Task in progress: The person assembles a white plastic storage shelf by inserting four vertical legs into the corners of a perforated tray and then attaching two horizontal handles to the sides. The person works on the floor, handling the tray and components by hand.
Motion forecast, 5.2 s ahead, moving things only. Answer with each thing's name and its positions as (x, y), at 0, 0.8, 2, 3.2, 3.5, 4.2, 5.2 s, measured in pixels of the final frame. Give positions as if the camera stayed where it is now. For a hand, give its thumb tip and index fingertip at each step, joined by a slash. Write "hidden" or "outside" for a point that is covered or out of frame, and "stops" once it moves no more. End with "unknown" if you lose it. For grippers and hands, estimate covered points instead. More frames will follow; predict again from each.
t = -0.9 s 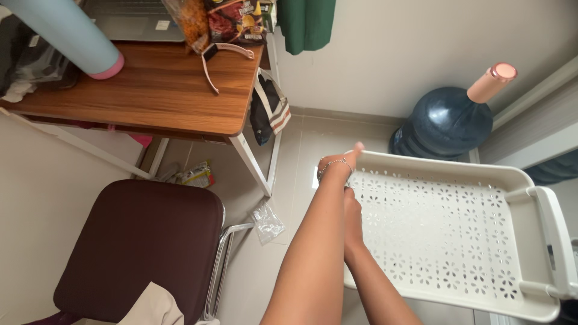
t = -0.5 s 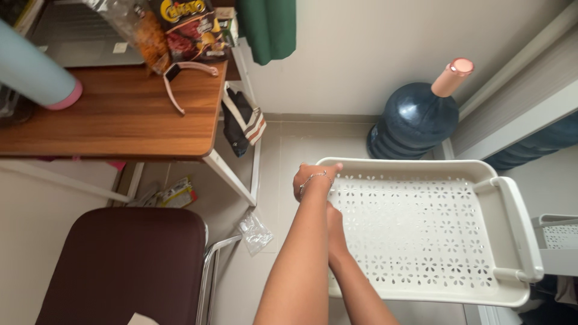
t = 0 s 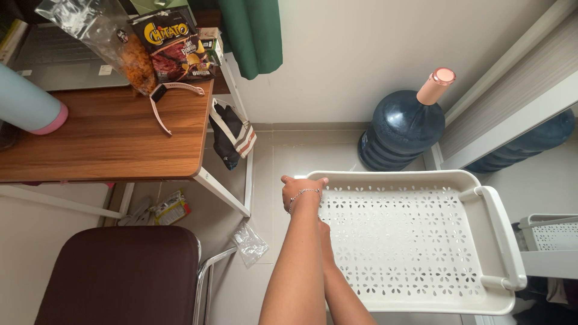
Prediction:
white plastic tiered storage shelf: (402, 240) (399, 239) (395, 236) (404, 243) (398, 240) (396, 242) (380, 251)
left hand: (327, 180)/(286, 184) (314, 175)/(299, 200) (308, 192)/(303, 199) (324, 186)/(307, 203) (287, 162)/(293, 196) (304, 166)/(296, 197) (298, 173)/(284, 204)
right hand: (300, 227)/(306, 231) (299, 221)/(305, 230) (294, 258)/(304, 270) (297, 269)/(309, 268) (315, 255)/(317, 249) (311, 178)/(315, 179) (389, 179)/(398, 160)

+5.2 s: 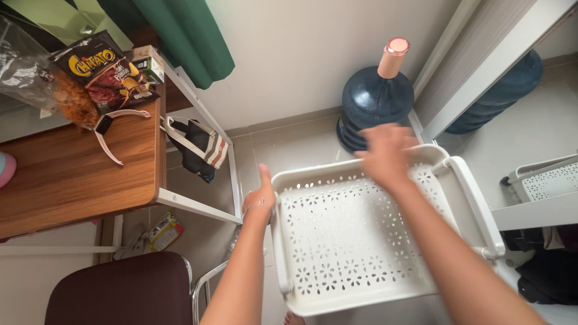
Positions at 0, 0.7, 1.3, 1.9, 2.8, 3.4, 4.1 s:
white plastic tiered storage shelf: (366, 230) (375, 226) (373, 227) (365, 210) (366, 213) (370, 211) (378, 236)
left hand: (270, 169)/(264, 201) (288, 194)/(279, 201) (283, 221)/(273, 190) (285, 247)/(281, 219) (294, 258)/(287, 235) (300, 261)/(297, 232) (323, 249)/(323, 237)
right hand: (360, 157)/(366, 136) (463, 217)/(474, 221) (463, 238)/(478, 210) (445, 237)/(472, 209) (437, 255)/(459, 223) (438, 247)/(450, 230) outside

